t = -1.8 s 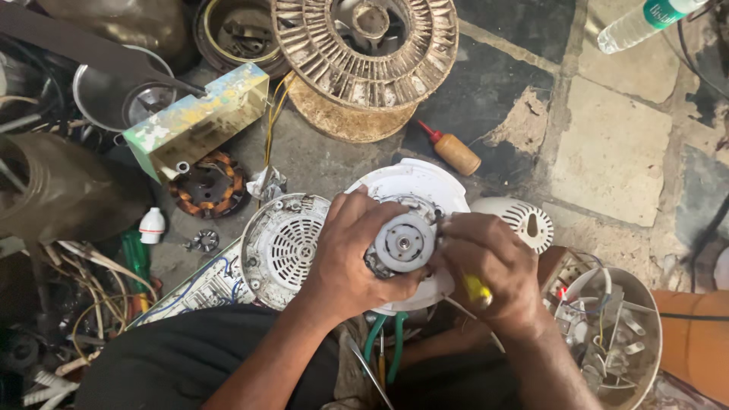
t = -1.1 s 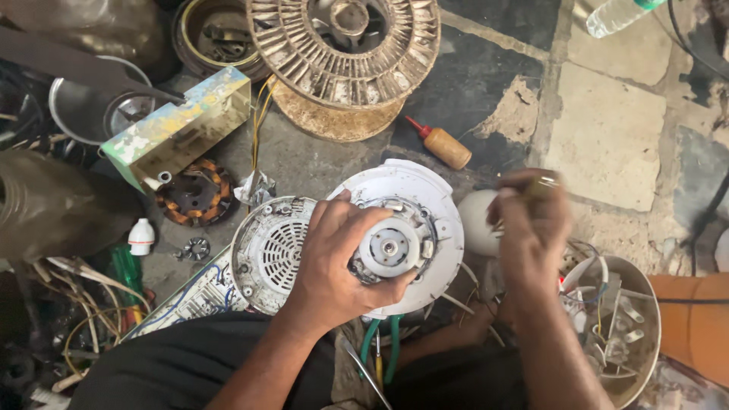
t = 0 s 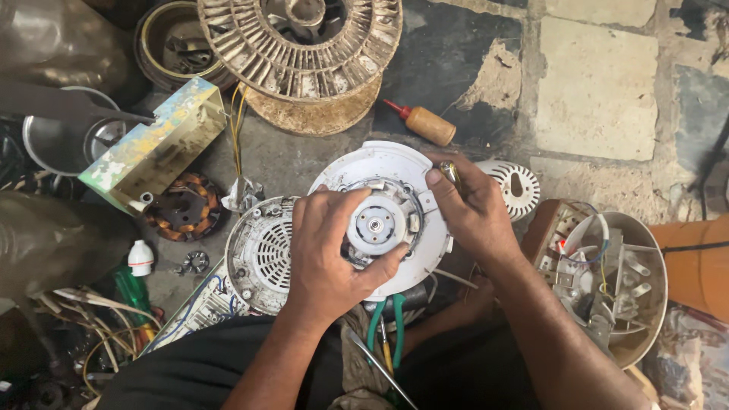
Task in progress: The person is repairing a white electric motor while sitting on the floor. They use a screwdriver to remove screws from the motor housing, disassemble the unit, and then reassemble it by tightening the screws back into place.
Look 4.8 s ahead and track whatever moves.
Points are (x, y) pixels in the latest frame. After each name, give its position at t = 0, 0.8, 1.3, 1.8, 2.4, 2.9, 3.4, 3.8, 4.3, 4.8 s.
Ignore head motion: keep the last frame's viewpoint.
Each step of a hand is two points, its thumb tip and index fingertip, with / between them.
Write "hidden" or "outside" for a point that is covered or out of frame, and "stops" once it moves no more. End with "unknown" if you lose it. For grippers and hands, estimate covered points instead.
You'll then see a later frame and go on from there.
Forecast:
white electric motor housing: (379, 221) (387, 209) (389, 199) stops
small yellow screwdriver: (451, 174) (450, 163) (451, 154) stops
left hand: (403, 249)/(367, 189) (398, 241)/(365, 182) (356, 221)/(350, 176) (354, 219)/(330, 171) (353, 218)/(331, 172) (353, 219)/(331, 171) (348, 220)/(329, 171) (339, 229)/(330, 172) stops
right hand: (430, 176)/(424, 161) (439, 167)/(426, 157) (447, 160)/(427, 150) (443, 158)/(427, 151) (441, 159)/(427, 148) (440, 158)/(425, 148) (441, 158)/(423, 148) (440, 158)/(424, 147) (440, 157)/(425, 150) (439, 155)/(426, 140)

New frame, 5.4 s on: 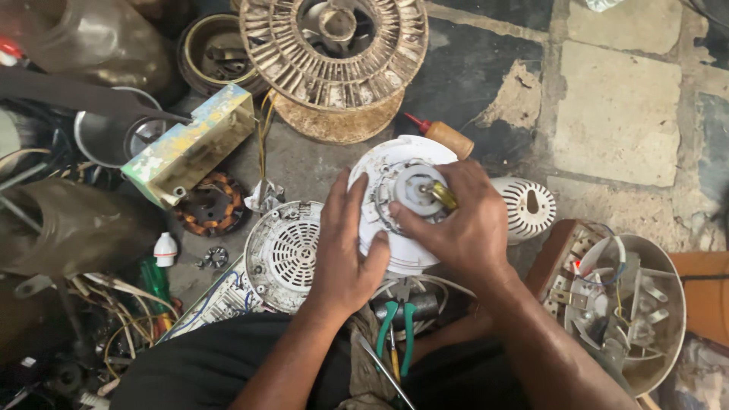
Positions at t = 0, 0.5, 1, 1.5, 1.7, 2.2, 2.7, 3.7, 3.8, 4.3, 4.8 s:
white electric motor housing: (408, 203) (420, 204) (422, 200) stops
small yellow screwdriver: (441, 195) (452, 198) (455, 197) (455, 199) (460, 199) (448, 203) (512, 169) (498, 175) (498, 174) (508, 177) (512, 178)
right hand: (395, 206)/(435, 172) (402, 213)/(438, 177) (400, 209)/(440, 175) (400, 210)/(443, 174) (402, 207)/(442, 177) (398, 208)/(439, 172) (497, 152)/(477, 144) (468, 165)/(462, 154) (467, 165)/(459, 153) (472, 164)/(467, 144) (482, 164)/(477, 141)

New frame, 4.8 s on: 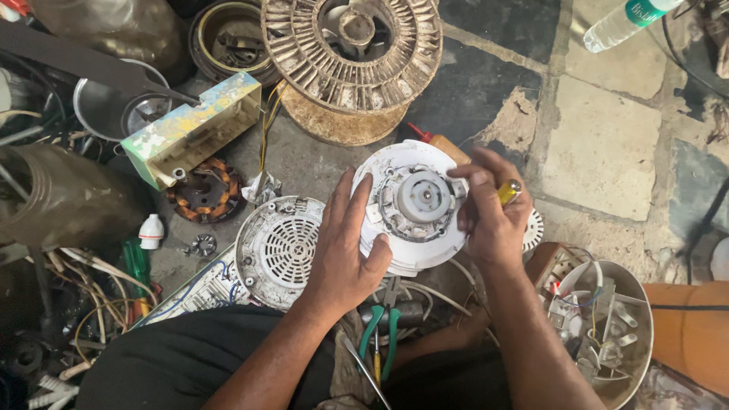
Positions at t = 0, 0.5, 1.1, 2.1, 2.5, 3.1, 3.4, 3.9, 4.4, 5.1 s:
white electric motor housing: (412, 206) (408, 208) (412, 206) (384, 178) stops
small yellow screwdriver: (506, 194) (513, 198) (531, 193) (509, 295) (459, 312) (392, 335) (388, 330) (378, 316) stops
left hand: (382, 240)/(365, 177) (382, 240)/(364, 177) (385, 238)/(366, 175) (389, 400)/(407, 369) (387, 376)/(401, 348) (357, 371)/(369, 345) (347, 379)/(359, 353) (355, 371)/(367, 338) (304, 334)/(299, 329) (118, 211)/(115, 201)
right hand: (480, 177)/(476, 156) (478, 175)/(470, 166) (503, 170)/(495, 165) (519, 284)/(485, 277) (422, 344)/(417, 325) (390, 341)/(387, 320) (384, 339)/(383, 311) (390, 326)/(388, 301) (387, 329)/(384, 303) (384, 328)/(381, 302)

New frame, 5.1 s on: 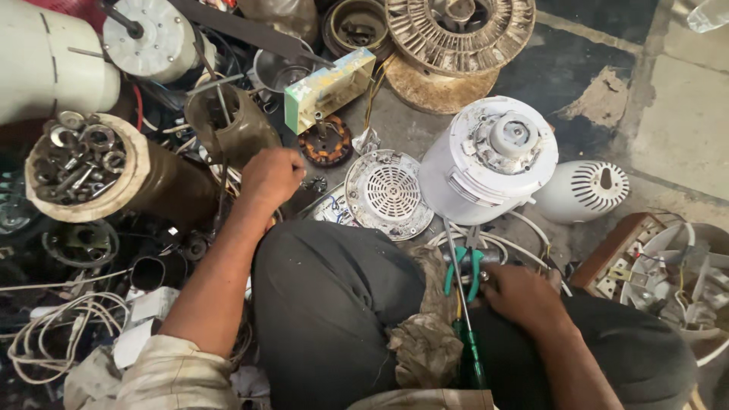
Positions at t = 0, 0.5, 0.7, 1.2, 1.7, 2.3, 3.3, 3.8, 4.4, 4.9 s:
small yellow screwdriver: (484, 277) (483, 283) (483, 284) (598, 180) (595, 130) (589, 133) (630, 133) (576, 194) (471, 304) hidden
small round metal coupler: (318, 184) (332, 175) (339, 170) (360, 156) (497, 140) (470, 72) (434, 64) (254, 110) hidden hidden
left hand: (301, 173)/(300, 167) (306, 191)/(325, 180) (297, 203)/(322, 185) (381, 169)/(386, 134) (517, 144)/(519, 114) (493, 75)/(489, 58) (438, 38)/(469, 48) (240, 88)/(277, 95) (394, 177)/(402, 173) (392, 151)/(388, 147)
right hand: (485, 287)/(481, 269) (482, 293)/(481, 279) (488, 294)/(486, 280) (581, 179)/(590, 185) (582, 126)/(591, 143) (573, 130)/(582, 142) (616, 133)/(622, 149) (553, 199)/(556, 185) (460, 316)/(471, 286) (548, 349)/(561, 350)

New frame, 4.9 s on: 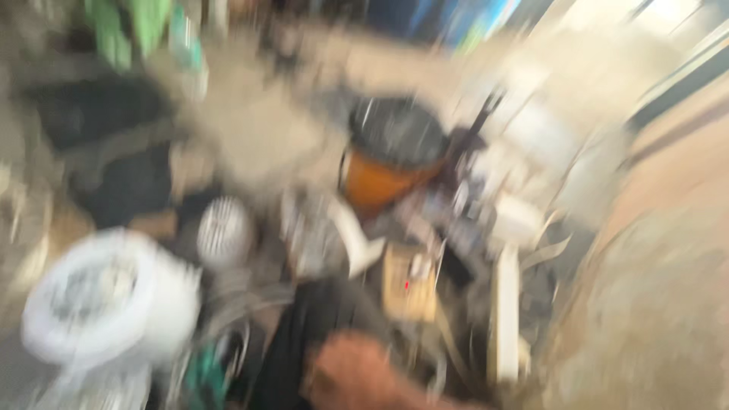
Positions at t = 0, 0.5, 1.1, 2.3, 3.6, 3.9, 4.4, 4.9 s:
white electric motor housing: (112, 302) (112, 302) (112, 302) (125, 299) (118, 275) (110, 285) (119, 284) (113, 289)
small yellow screwdriver: hidden hidden (235, 273) (142, 273) (136, 240) (134, 245) (141, 252) (138, 252)
round white vented cover: (97, 393) (97, 393) (97, 393) outside outside outside stops
green-handled pliers: (205, 376) (205, 376) (205, 376) (205, 376) (205, 376) (205, 376) (226, 358) (237, 359)
gray metal cylinder: (237, 348) (237, 348) (237, 348) (237, 348) (237, 348) (237, 348) (247, 332) hidden
left hand: (62, 368)/(55, 368) (50, 320)/(39, 310) outside outside outside (174, 380)/(156, 387) (245, 366)/(228, 353) (267, 363)/(244, 349)
right hand: (317, 380)/(324, 368) (313, 290)/(307, 286) (220, 283)/(221, 261) (126, 282)/(118, 269) (121, 252)/(113, 239) (121, 257)/(113, 245) stops

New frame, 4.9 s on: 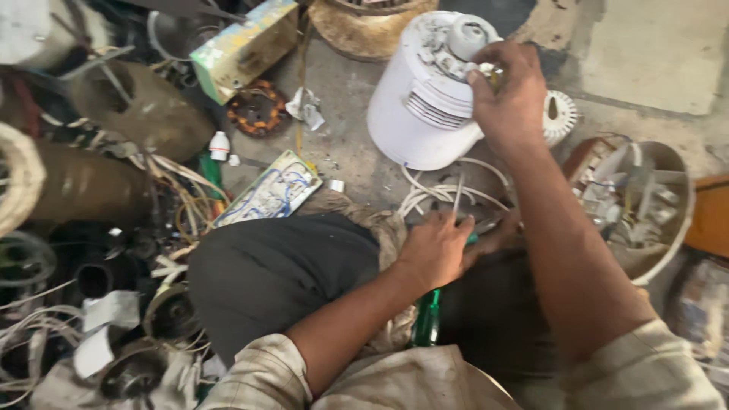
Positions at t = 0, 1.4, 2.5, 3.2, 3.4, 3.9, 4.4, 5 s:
small yellow screwdriver: (493, 77) (485, 87) stops
green-handled pliers: (467, 233) (433, 199) stops
switch board with blue wires: (271, 191) (226, 157) (232, 163) stops
left hand: (471, 255)/(464, 228) (286, 158)/(294, 151) (320, 148)/(318, 142) (309, 139)/(316, 132) (319, 153)/(319, 149) (318, 166)/(317, 166) (330, 161)/(327, 160) (326, 171)/(321, 167)
right hand: (474, 76)/(483, 59) (464, 88)/(469, 74) stops

